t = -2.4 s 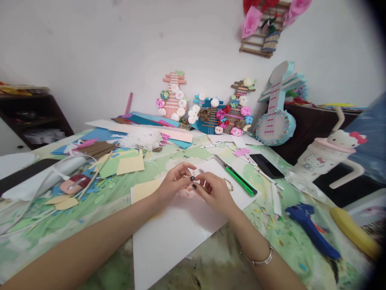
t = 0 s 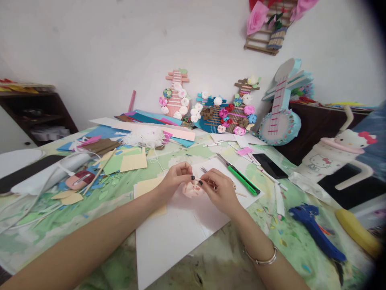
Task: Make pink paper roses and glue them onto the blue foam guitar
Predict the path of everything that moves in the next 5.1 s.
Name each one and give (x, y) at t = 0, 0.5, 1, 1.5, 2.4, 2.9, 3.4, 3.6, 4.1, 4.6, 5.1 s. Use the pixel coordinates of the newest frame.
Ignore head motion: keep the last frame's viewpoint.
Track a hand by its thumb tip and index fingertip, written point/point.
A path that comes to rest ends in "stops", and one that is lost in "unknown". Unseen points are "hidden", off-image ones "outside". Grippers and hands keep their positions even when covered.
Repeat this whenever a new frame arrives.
left hand: (195, 178)/(190, 175) (196, 179)/(191, 175) (194, 179)/(191, 177) (194, 180)/(191, 178) (193, 180)/(192, 178) (193, 180)/(191, 178) (193, 181)/(191, 179) (193, 181)/(191, 179) (193, 180)/(191, 178) (192, 176)/(197, 169) (194, 182)/(194, 180)
right hand: (203, 183)/(202, 185) (204, 182)/(202, 183) (204, 181)/(208, 181) (204, 181)/(209, 183) (204, 181)/(210, 183) (203, 181)/(210, 184) stops

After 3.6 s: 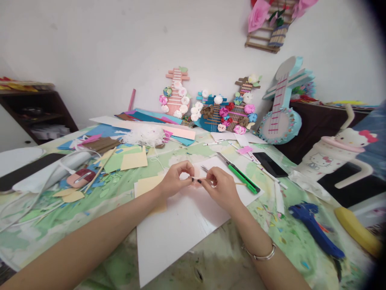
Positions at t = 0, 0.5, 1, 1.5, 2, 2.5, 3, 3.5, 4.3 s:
pale pink paper rose: (196, 181) (196, 182) (192, 183) (190, 187) (190, 187) (189, 186) (188, 181) (198, 195) (196, 193)
thin wooden stick: (217, 181) (217, 182) (216, 181) (215, 182) (214, 181) (210, 179) (208, 172) (212, 179) (211, 179)
left hand: (193, 179)/(192, 177) (194, 178)/(192, 176) (193, 174)/(197, 167) (194, 180)/(194, 178) (195, 180)/(193, 177) (191, 181)/(192, 175) (188, 177)/(189, 170) (200, 183)/(199, 184) (202, 183)/(202, 183)
right hand: (204, 180)/(210, 182) (204, 179)/(210, 182) (204, 180)/(210, 183) (201, 182)/(208, 184) (202, 182)/(209, 184) (209, 179)/(206, 181) (217, 174)/(211, 175) (203, 181)/(203, 179) (201, 181)/(206, 183)

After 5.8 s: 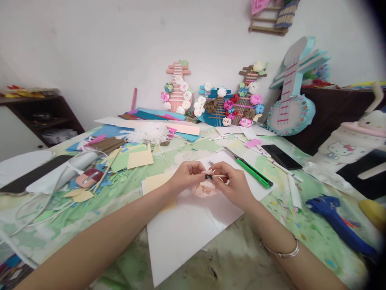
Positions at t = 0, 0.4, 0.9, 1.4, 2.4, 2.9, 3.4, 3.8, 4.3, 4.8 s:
thin wooden stick: (221, 176) (219, 172) (218, 172) (218, 174) (221, 176) (224, 177) (230, 178) stops
left hand: (211, 177)/(205, 176) (209, 173)/(209, 173) (210, 174)/(211, 170) (210, 170)/(209, 172) (208, 170)/(207, 171) (208, 172)/(209, 173) stops
right hand: (214, 178)/(211, 173) (214, 172)/(207, 164) (216, 171)/(206, 165) (214, 171)/(210, 170) (213, 173)/(212, 175) (216, 174)/(215, 177) (215, 174)/(218, 179) (215, 172)/(218, 179) stops

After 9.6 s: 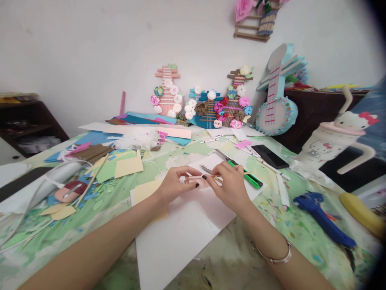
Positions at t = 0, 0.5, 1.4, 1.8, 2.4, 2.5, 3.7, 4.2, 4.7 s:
pale pink paper rose: (198, 182) (195, 183) (198, 180) (198, 180) (197, 180) (196, 180) (198, 173) (196, 170) (185, 159)
thin wooden stick: (217, 176) (217, 177) (219, 175) (220, 174) (219, 174) (217, 174) (212, 174) (211, 172) (204, 172)
left hand: (199, 184)/(200, 176) (195, 176)/(198, 174) (197, 176)/(193, 174) (196, 180)/(194, 181) (193, 183)/(193, 177) (189, 178)/(191, 168) (192, 175)/(194, 174) (189, 173)/(190, 177) (183, 167)/(182, 176)

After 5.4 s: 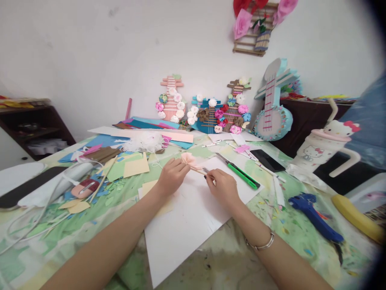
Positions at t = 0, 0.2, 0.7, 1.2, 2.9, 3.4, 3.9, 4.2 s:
right hand: (210, 177)/(208, 180) (210, 177)/(206, 179) (209, 180)/(208, 187) (209, 180)/(210, 189) unknown

